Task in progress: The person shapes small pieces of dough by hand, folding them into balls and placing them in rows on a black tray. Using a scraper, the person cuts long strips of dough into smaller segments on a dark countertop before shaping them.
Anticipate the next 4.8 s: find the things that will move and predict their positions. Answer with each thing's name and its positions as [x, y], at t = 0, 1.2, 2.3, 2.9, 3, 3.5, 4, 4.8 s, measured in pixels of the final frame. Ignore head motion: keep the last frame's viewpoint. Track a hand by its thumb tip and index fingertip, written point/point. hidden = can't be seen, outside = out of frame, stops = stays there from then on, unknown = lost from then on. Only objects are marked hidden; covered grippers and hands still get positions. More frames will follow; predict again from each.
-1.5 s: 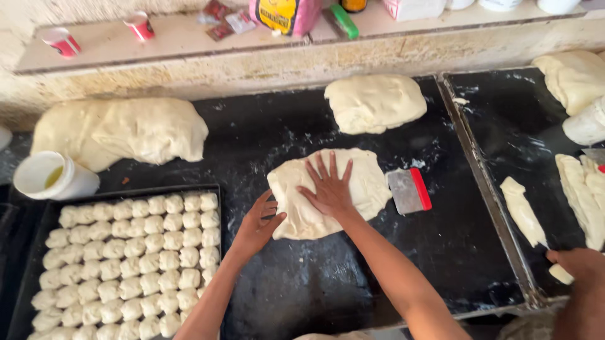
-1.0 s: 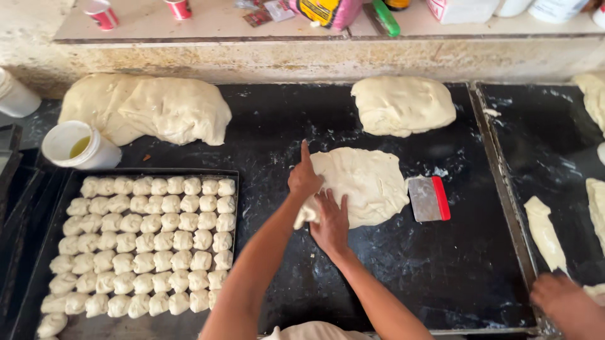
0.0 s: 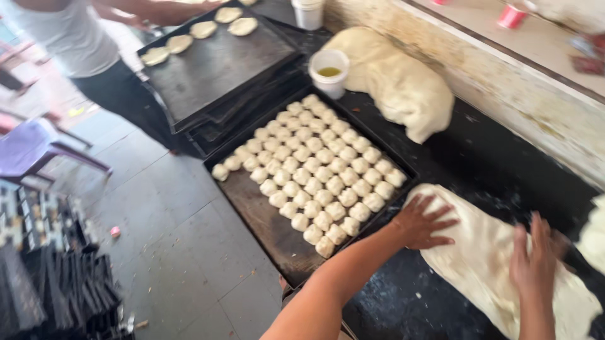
large flattened dough slab: [492, 264] [512, 273] [530, 274] [535, 296] stops
red-handled dough scraper: outside outside outside outside outside [529, 278] [471, 191] [429, 267]
left hand: [449, 246]/[458, 221] [414, 268]/[456, 249] [488, 245]/[501, 224] [458, 264]/[479, 250] [461, 266]/[483, 253] [391, 284]/[411, 261] [289, 263]/[299, 248] [353, 270]/[368, 260]
right hand: [515, 232]/[534, 216] [460, 269]/[499, 233] [536, 280]/[567, 263] outside outside [544, 280]/[571, 286] [458, 198]/[483, 191] [435, 261]/[455, 259]

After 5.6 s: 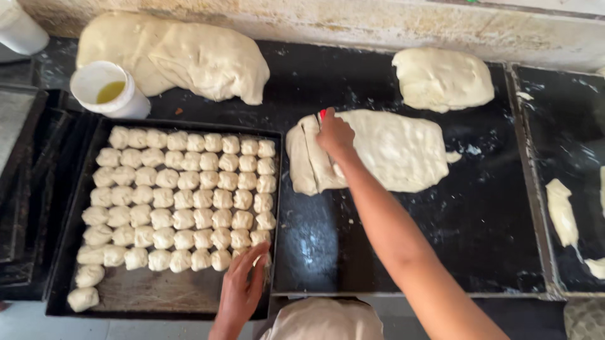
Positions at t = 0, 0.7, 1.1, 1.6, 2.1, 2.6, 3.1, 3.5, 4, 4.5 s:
red-handled dough scraper: [322, 121] [342, 100] [352, 117] [386, 162] [400, 148] [400, 148] [400, 148] [400, 148] [400, 148] [379, 175]
long dough strip: hidden [341, 151] [341, 151] [341, 151] [343, 166] [347, 235] [406, 206] [395, 206] [380, 204] [376, 204]
left hand: [261, 261]/[263, 244] [326, 256]/[328, 229] [307, 259]/[306, 240] [351, 261]/[356, 241] [339, 230]/[343, 217] [358, 239]/[347, 230] [391, 210]/[385, 205] [349, 213]/[345, 201] [329, 221]/[322, 203] [318, 222]/[316, 207]
right hand: [327, 134]/[330, 120] [340, 103]/[352, 80] [346, 125]/[354, 108] [378, 145]/[388, 126] [332, 160]/[335, 144] [352, 215]/[360, 200] [466, 201]/[483, 188] [372, 252]/[380, 207] [368, 176]/[386, 169] [381, 175]/[386, 166]

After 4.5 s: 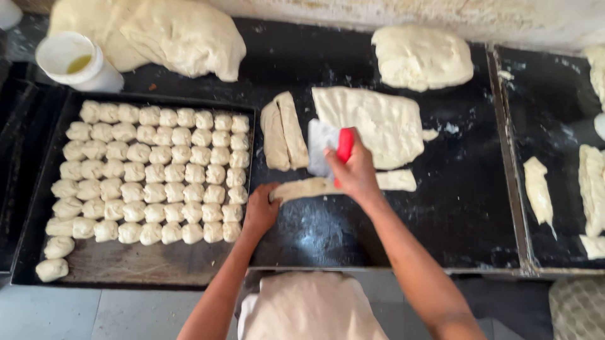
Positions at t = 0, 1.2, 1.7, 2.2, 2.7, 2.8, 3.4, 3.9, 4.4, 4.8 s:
red-handled dough scraper: [329, 149] [377, 182] [393, 187] [356, 143] stops
small dough piece: hidden [284, 199] [292, 179] [300, 190] [298, 201] [294, 201] [252, 204] [139, 252] [61, 252] [61, 252]
left hand: [280, 201]/[278, 186] [289, 208]/[278, 183] [273, 178]/[286, 172] [296, 201]/[289, 172] [299, 205]/[304, 187] [299, 210]/[302, 193] [249, 215]/[253, 198] [110, 264]/[108, 238] [50, 279]/[44, 267] [89, 240]/[70, 224]
right hand: [329, 149]/[337, 141] [372, 171]/[383, 160] [402, 170]/[414, 162] [306, 192]/[300, 174] [310, 196]/[309, 176] [308, 198]/[299, 184] [265, 231]/[252, 227] [132, 277]/[112, 258] [107, 225]/[105, 205] [281, 208]/[280, 196]

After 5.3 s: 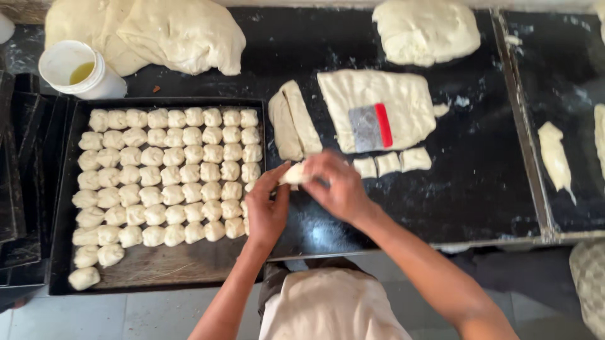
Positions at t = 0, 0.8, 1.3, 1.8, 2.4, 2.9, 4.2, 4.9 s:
tapered dough strip: [283, 126] [283, 126] [283, 126] [275, 135] [287, 124] stops
small dough piece: [296, 174] [308, 167] [281, 181] [211, 205] [209, 231] [66, 270] [106, 276] [106, 276]
small dough piece: [334, 164] [334, 164] [334, 164] [334, 164] [334, 164] [334, 164] [343, 168] [339, 141]
left hand: [286, 185]/[287, 163] [310, 169]/[297, 153] [276, 188]/[277, 172] [207, 211]/[200, 192] [182, 246]/[187, 218] [1, 314]/outside [335, 194]/[336, 181] [337, 143]/[338, 143]
right hand: [302, 183]/[301, 172] [327, 166]/[324, 162] [295, 184]/[289, 168] [286, 192]/[284, 189] [190, 236]/[182, 222] [69, 286]/[57, 273] [349, 175]/[351, 174] [486, 238]/[451, 234]

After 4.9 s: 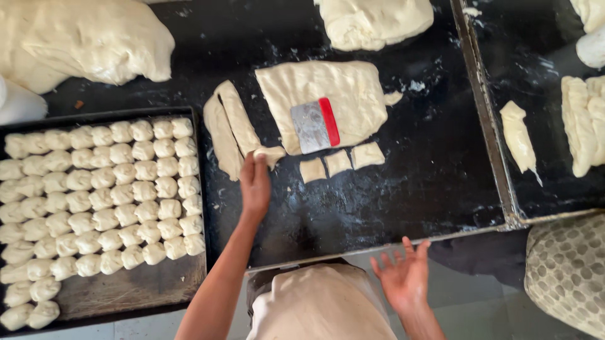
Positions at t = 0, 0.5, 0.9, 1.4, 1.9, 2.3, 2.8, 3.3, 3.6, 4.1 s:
small dough piece: [269, 156] [252, 198] [220, 216] [211, 195] [206, 219] [127, 290] [39, 307] [47, 303] stops
small dough piece: [313, 170] [313, 170] [313, 170] [313, 170] [313, 170] [313, 170] [313, 170] [322, 163] [218, 200] [220, 194]
left hand: [266, 159]/[270, 157] [248, 200]/[254, 184] [220, 218]/[223, 197] [210, 198]/[207, 176] [215, 232]/[215, 196] [116, 300]/[71, 286] [72, 311]/[54, 301] [124, 253]/[86, 235] [206, 215]/[200, 195] [206, 193]/[200, 179]
right hand: [425, 240]/[397, 235] [264, 200]/[246, 184] [229, 200]/[223, 191] [236, 222]/[220, 215] [219, 207]/[205, 185] [145, 274]/[126, 276] [68, 267]/[58, 250] [304, 174]/[301, 161] [231, 195]/[227, 172] [275, 259]/[256, 214]

